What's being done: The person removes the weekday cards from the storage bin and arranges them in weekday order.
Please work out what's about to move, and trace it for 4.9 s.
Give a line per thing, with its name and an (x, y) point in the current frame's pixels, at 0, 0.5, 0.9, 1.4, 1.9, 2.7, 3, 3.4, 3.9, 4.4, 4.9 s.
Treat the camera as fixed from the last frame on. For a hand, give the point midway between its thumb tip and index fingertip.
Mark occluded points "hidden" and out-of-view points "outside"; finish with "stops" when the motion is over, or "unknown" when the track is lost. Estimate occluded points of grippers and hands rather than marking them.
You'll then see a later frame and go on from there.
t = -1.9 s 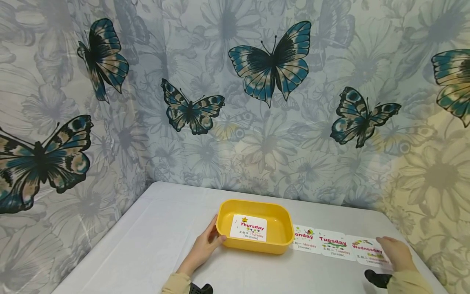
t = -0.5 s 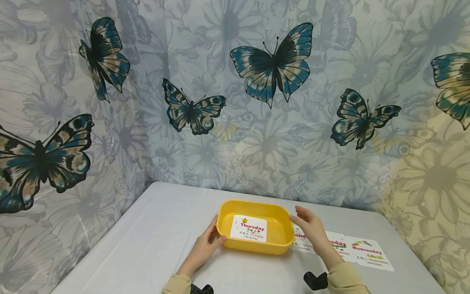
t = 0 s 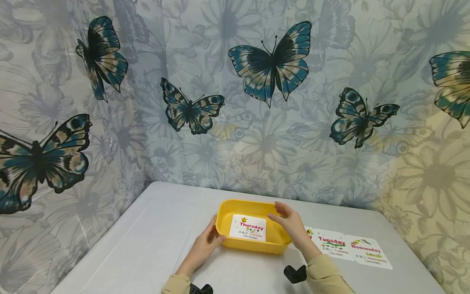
Thursday flashcard: (249, 228) (249, 228) (249, 228) (249, 228) (249, 228) (250, 228) (250, 228) (254, 225) (256, 221) (259, 216) (275, 219)
right hand: (277, 209) (266, 214) (266, 216) (267, 220) (266, 224) (266, 228) (267, 227) (270, 223) (275, 216) (278, 208) (297, 212)

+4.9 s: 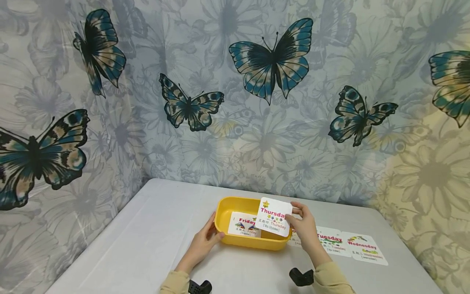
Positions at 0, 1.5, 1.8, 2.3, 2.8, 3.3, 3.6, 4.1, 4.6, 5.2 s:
Thursday flashcard: (274, 216) (307, 263) (308, 267) (306, 265) (308, 265) (307, 264) (307, 264) (306, 264) (305, 265) (311, 261)
right hand: (295, 209) (329, 253) (328, 256) (325, 255) (326, 257) (326, 258) (327, 258) (327, 258) (329, 257) (314, 232)

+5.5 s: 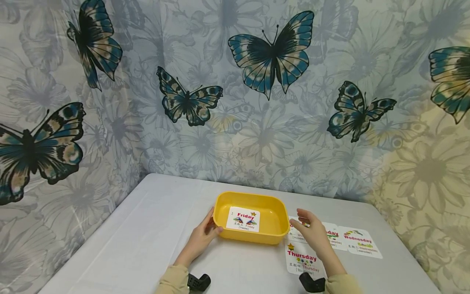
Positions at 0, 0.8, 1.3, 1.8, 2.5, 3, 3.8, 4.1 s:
right hand: (301, 215) (267, 206) (260, 210) (260, 214) (260, 218) (260, 221) (263, 218) (266, 215)

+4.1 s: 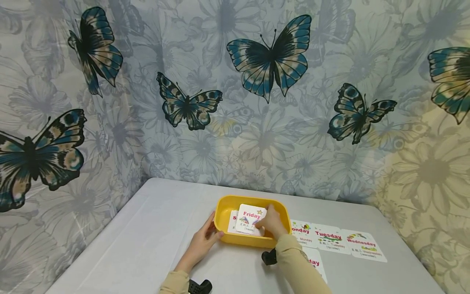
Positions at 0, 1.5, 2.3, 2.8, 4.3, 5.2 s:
Friday flashcard: (250, 220) (284, 221) (328, 252) (342, 267) (343, 270) (343, 271)
right hand: (267, 218) (305, 212) (346, 243) (361, 257) (362, 265) (364, 266)

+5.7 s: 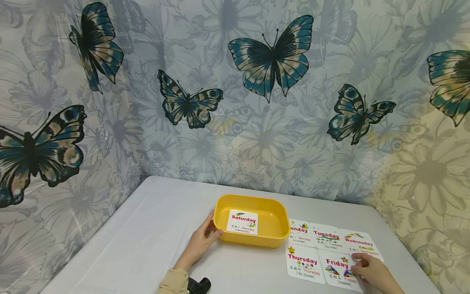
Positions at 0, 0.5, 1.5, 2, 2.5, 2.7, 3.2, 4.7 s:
right hand: (360, 266) (351, 244) (286, 206) (267, 206) (260, 210) (260, 213) (260, 217) (259, 223)

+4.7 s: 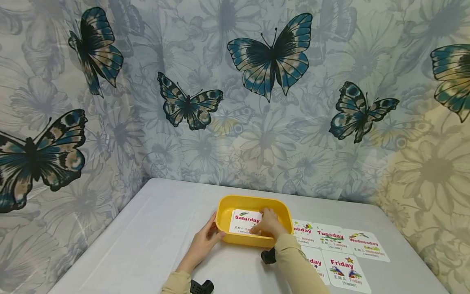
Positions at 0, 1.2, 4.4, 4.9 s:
Saturday flashcard: (246, 222) (255, 209) (382, 276) (383, 277)
right hand: (261, 223) (272, 201) (405, 273) (407, 275)

